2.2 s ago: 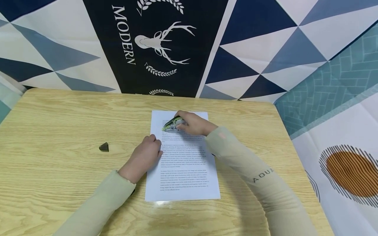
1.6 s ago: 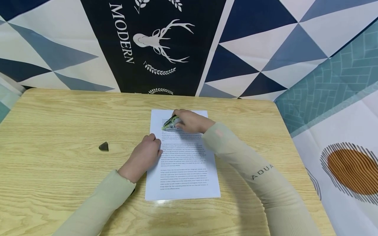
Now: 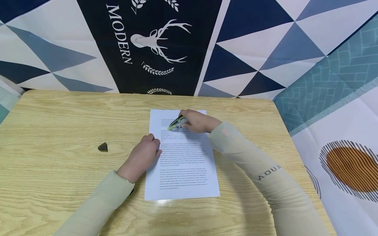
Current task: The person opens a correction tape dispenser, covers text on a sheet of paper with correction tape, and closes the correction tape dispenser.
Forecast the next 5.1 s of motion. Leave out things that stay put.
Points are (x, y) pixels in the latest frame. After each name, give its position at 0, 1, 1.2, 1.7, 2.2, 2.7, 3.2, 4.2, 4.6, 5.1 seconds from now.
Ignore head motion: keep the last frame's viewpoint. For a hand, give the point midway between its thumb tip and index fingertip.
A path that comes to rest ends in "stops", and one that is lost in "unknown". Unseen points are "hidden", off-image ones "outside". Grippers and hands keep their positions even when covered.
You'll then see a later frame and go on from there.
green and black correction tape dispenser: (179, 124) (179, 125) (179, 124) (182, 125) (186, 129) (187, 133) (186, 138) (175, 139) (173, 138) (172, 139)
right hand: (186, 123) (187, 123) (187, 123) (188, 123) (193, 128) (194, 132) (194, 136) (183, 138) (180, 138) (179, 139)

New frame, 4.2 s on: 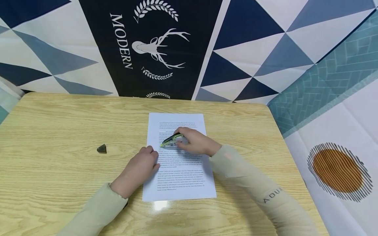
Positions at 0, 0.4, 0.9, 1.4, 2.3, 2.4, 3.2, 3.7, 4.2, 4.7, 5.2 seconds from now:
green and black correction tape dispenser: (173, 141) (171, 141) (170, 141) (169, 141) (174, 141) (174, 142) (178, 142) (183, 143) (186, 143) (188, 145) (192, 147)
left hand: (163, 162) (163, 162) (164, 162) (163, 162) (163, 162) (163, 162) (163, 162) (163, 163) (164, 163) (157, 159) (130, 154)
right hand: (181, 140) (178, 140) (177, 141) (178, 141) (183, 142) (183, 142) (186, 143) (191, 143) (194, 143) (197, 145) (200, 146)

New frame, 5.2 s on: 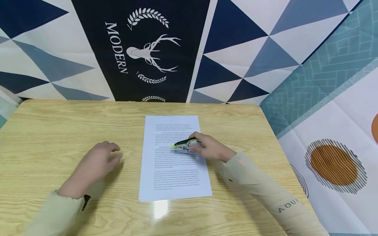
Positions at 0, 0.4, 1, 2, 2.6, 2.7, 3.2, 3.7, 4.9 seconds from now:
small dark dispenser cap: (99, 152) (99, 152) (99, 152) (103, 151) (116, 148) (118, 148) (128, 149) (134, 148) (146, 150)
left hand: (126, 154) (110, 155) (105, 153) (110, 153) (123, 151) (125, 151) (135, 152) (141, 151) (152, 152)

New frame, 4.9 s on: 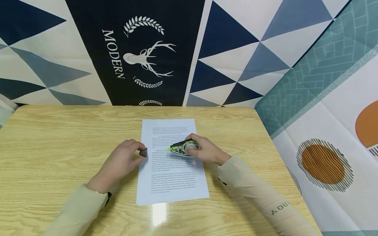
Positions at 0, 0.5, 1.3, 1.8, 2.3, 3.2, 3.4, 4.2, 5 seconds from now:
green and black correction tape dispenser: (184, 148) (183, 149) (178, 150) (177, 151) (177, 152) (178, 152) stops
small dark dispenser cap: (144, 153) (149, 153) (156, 154) (159, 154) stops
left hand: (149, 155) (155, 156) (163, 156) (166, 156) (166, 156) (167, 156) stops
right hand: (190, 147) (189, 148) (184, 149) (183, 149) (183, 150) stops

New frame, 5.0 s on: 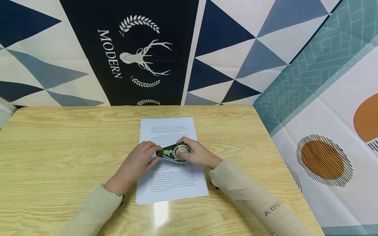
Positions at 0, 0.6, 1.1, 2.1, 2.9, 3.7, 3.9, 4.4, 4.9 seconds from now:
green and black correction tape dispenser: (175, 153) (177, 157) (179, 155) (193, 146) (207, 139) (217, 139) stops
small dark dispenser cap: (159, 153) (161, 155) (163, 150) (181, 136) (198, 128) (210, 127) stops
left hand: (167, 155) (168, 156) (163, 151) (157, 153) (156, 155) stops
right hand: (181, 151) (184, 152) (187, 150) (202, 140) (218, 135) (228, 135) stops

